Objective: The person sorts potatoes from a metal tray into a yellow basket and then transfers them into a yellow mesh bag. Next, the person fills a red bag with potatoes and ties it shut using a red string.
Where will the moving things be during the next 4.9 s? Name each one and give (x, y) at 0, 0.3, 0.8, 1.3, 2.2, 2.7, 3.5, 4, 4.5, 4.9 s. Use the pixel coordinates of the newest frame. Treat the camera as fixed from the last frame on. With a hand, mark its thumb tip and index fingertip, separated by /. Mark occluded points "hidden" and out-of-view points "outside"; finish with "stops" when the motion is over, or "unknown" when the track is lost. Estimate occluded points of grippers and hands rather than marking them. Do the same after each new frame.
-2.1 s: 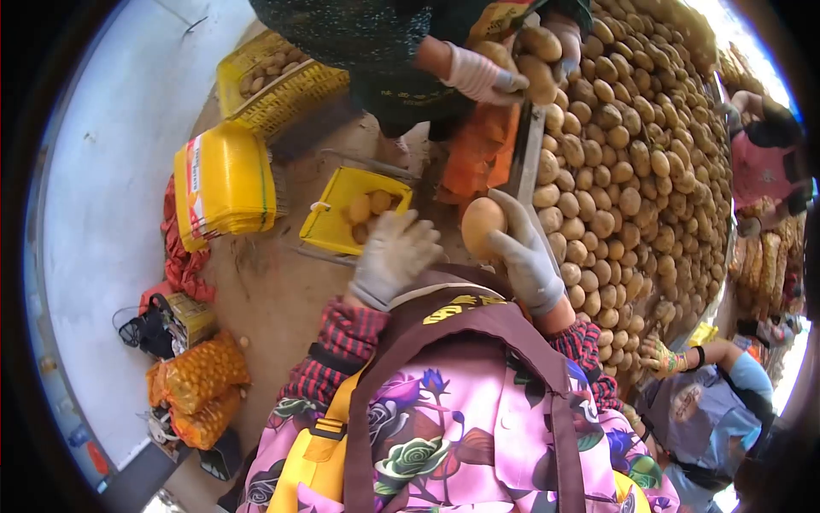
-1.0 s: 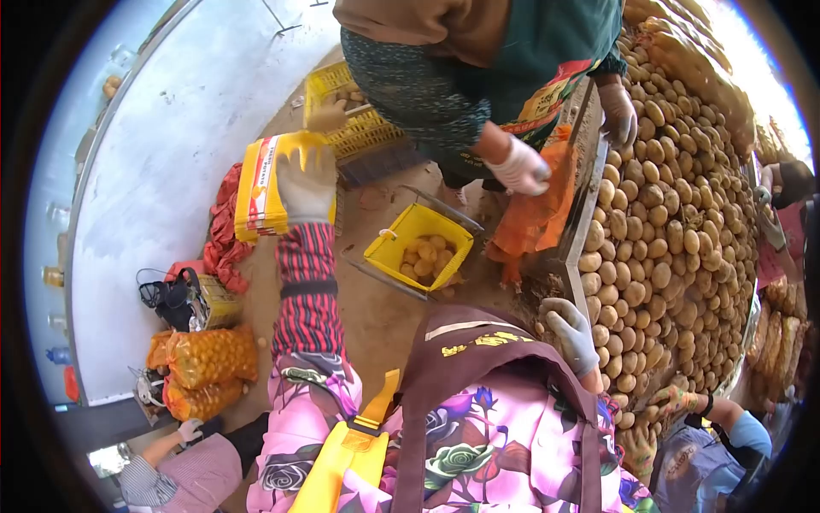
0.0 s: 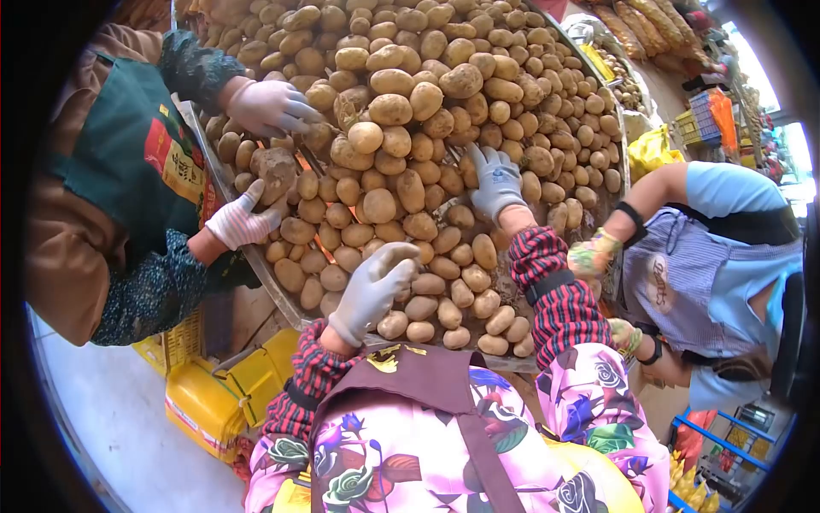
pale blemished potato: hidden (474, 197) (420, 278) (417, 302) (388, 315) (394, 312) (280, 383) (270, 391) (272, 378) (315, 365)
smooth round potato: hidden hidden hidden (451, 266) (399, 272) (403, 268) (259, 353) (266, 369) (260, 356) hidden
oblong tan potato: hidden hidden hidden hidden hidden (530, 198) (287, 358) (252, 378) hidden hidden
left hand: (411, 261)/(420, 252) (421, 225)/(443, 224) (400, 252)/(426, 243) (413, 258)/(438, 246) (366, 265)/(407, 255) (373, 261)/(408, 249) (243, 361)/(265, 334) (247, 388)/(252, 365) (255, 377)/(261, 359) (300, 356)/(335, 344)
right hand: (475, 183)/(476, 145) (461, 223)/(480, 179) (479, 188)/(495, 166) (464, 260)/(455, 223) (531, 177)/(550, 162) (527, 201)/(538, 181) (294, 361)/(284, 352) (327, 342)/(323, 336) (313, 355)/(310, 347) (310, 381)/(304, 349)

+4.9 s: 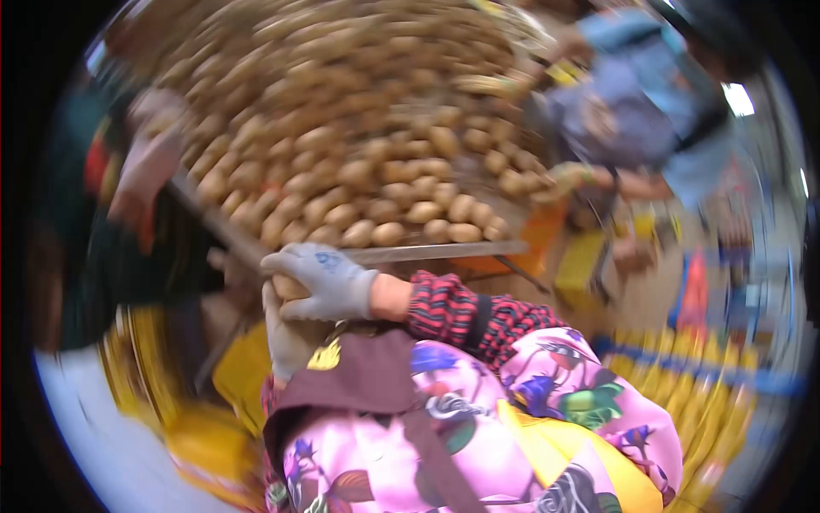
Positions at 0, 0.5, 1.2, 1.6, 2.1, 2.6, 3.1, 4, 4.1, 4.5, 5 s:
pale blemished potato: (290, 285) (558, 263) hidden hidden hidden hidden hidden hidden hidden hidden hidden
smooth elongated potato: hidden hidden hidden hidden hidden hidden (347, 120) (349, 114) (321, 151) (331, 157) (325, 178)
plump tan potato: hidden hidden hidden hidden hidden hidden (381, 50) (381, 50) (381, 50) (363, 77) (336, 122)
left hand: (270, 276)/(306, 255) (426, 198)/(438, 210) (370, 183)/(356, 179) (436, 189)/(425, 157) (328, 64)/(309, 34) (352, 88)/(338, 61) (205, 183)/(212, 177) (262, 136)/(269, 140) (278, 121)/(313, 113) (313, 97)/(350, 98) (306, 121)/(345, 109)
right hand: (289, 308)/(273, 269) (571, 253)/(567, 250) (415, 206)/(406, 180) (435, 147)/(438, 125) (326, 38)/(332, 19) (388, 97)/(392, 75) (437, 126)/(436, 119) (348, 101)/(343, 81) (349, 86)/(339, 62) (378, 62)/(369, 52) (424, 52)/(412, 59)

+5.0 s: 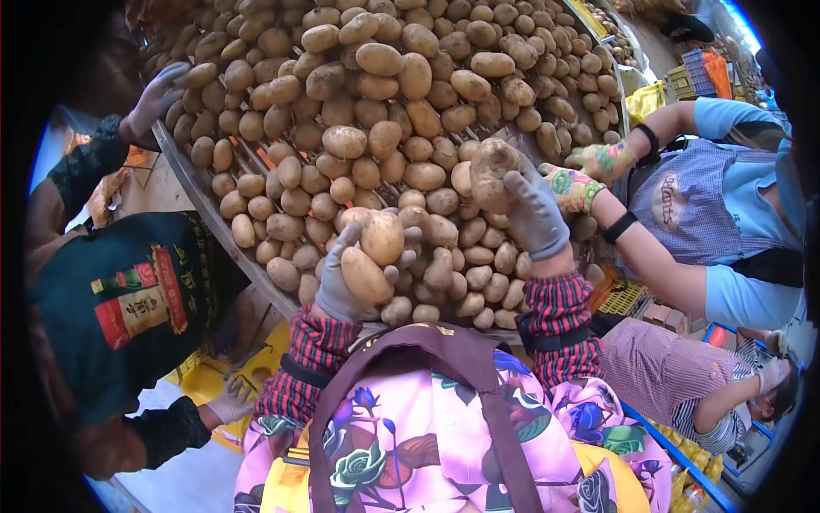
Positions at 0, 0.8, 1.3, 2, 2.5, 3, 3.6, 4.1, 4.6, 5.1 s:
smooth elongated potato: (365, 276) (387, 312) (391, 335) hidden hidden hidden hidden hidden hidden hidden
plump tan potato: (382, 237) (398, 295) (410, 326) hidden hidden hidden hidden hidden hidden hidden
large dirt-stained potato: (495, 174) (495, 283) (493, 337) (428, 339) (431, 351) (414, 320) (419, 317) (371, 326) (330, 311) (347, 285)
left hand: (349, 217)/(395, 209) (362, 284)/(408, 273) (377, 313)/(418, 309) (353, 365)/(347, 343) (410, 341)/(450, 324) (392, 337)/(400, 306) (401, 319)/(410, 288) (341, 312)/(370, 300) (301, 280)/(320, 281) (329, 246)/(356, 252)
right hand: (508, 171)/(493, 146) (523, 282)/(496, 265) (508, 341)/(496, 325) (425, 351)/(420, 317) (420, 378)/(431, 326) (412, 344)/(424, 293) (421, 351)/(417, 304) (403, 319)/(394, 289) (454, 217)/(459, 192) (329, 150)/(329, 122)

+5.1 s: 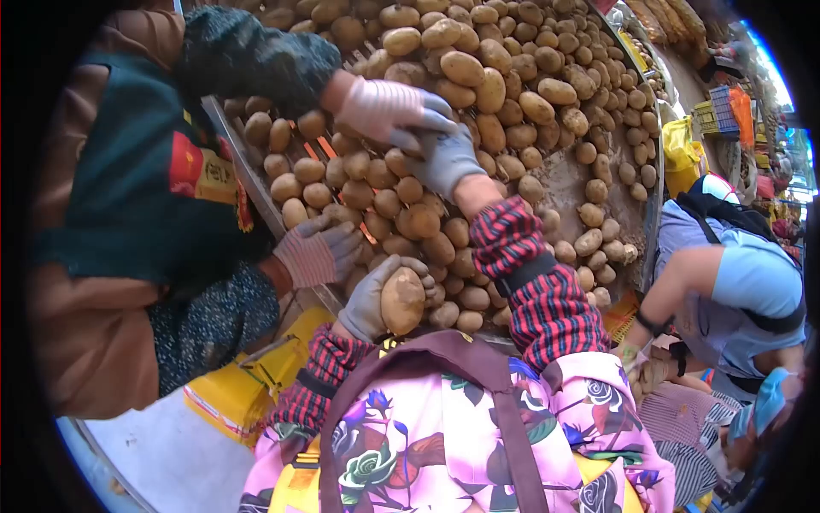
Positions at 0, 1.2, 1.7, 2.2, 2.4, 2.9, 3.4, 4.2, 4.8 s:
large dirt-stained potato: (402, 300) (410, 276) (395, 378) (263, 399) (169, 377) (310, 390) (249, 396) hidden hidden
pale mottled potato: hidden (434, 220) (394, 329) (244, 383) (145, 378) hidden hidden hidden hidden
golden oval potato: hidden (521, 215) (460, 307) (338, 348) (329, 354) (278, 380) (230, 375) (257, 336) (257, 336)
left hand: (391, 256)/(420, 269) (399, 217)/(448, 218) (383, 344)/(400, 303) (235, 387)/(239, 375) (155, 382)/(156, 369) (275, 367)/(295, 356) (225, 382)/(226, 366) (257, 345)/(254, 341) (238, 363)/(235, 358)
right hand: (408, 158)/(412, 130) (548, 224)/(518, 181) (469, 305)/(434, 279) (323, 355)/(312, 332) (309, 362)/(300, 338) (285, 394)/(270, 372) (333, 342)/(326, 324) (334, 335)/(330, 320) (364, 322)/(358, 303)

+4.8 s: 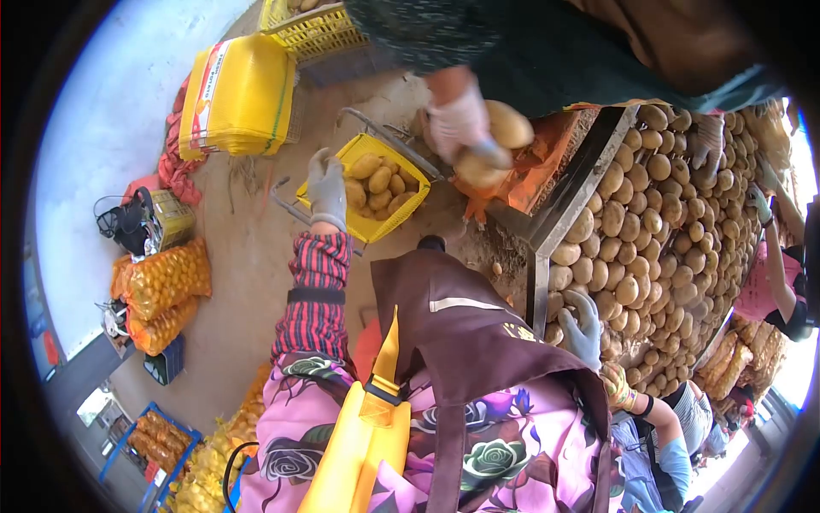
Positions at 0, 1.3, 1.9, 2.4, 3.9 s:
left hand: (339, 160)/(337, 151) (500, 329)/(496, 313) (546, 337)/(552, 311) (371, 212)/(375, 200) (387, 104)/(385, 92)
right hand: (562, 315)/(567, 297) (653, 300)/(667, 287) (631, 322)/(632, 304) (552, 300)/(553, 285) (551, 290)/(569, 282)

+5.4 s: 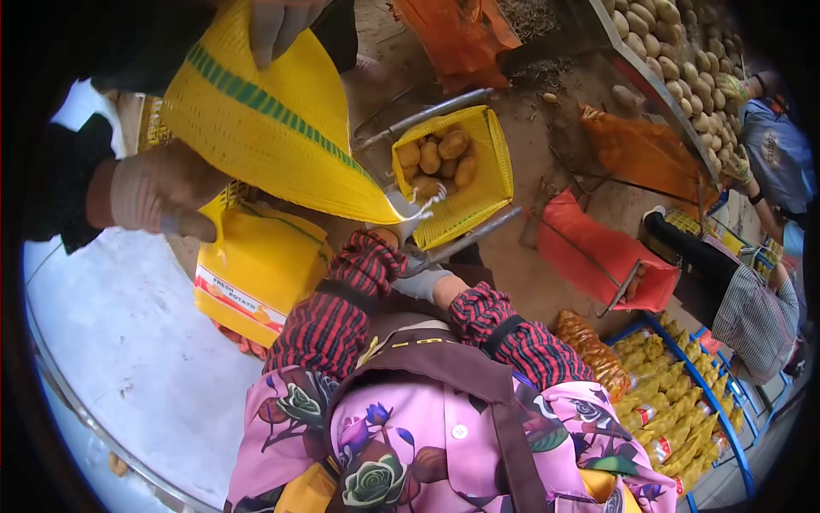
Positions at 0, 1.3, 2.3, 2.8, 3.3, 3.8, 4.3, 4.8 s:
yellow mesh bag: (452, 173) (409, 162) (446, 169) (399, 174) (332, 265) (439, 347) (545, 397) (617, 372)
left hand: (423, 200)/(407, 197) (394, 186)/(395, 183) (402, 189)/(400, 187) (346, 199)/(351, 193) (291, 279)/(297, 274) (398, 345)/(400, 341) (556, 391)/(554, 389) (636, 376)/(632, 374)
right hand: (384, 280)/(386, 274) (372, 135)/(379, 130) (494, 162)/(520, 139) (445, 166)/(446, 164) (348, 317)/(349, 310) (443, 387)/(439, 379) (518, 424)/(517, 420) (572, 412)/(570, 410)

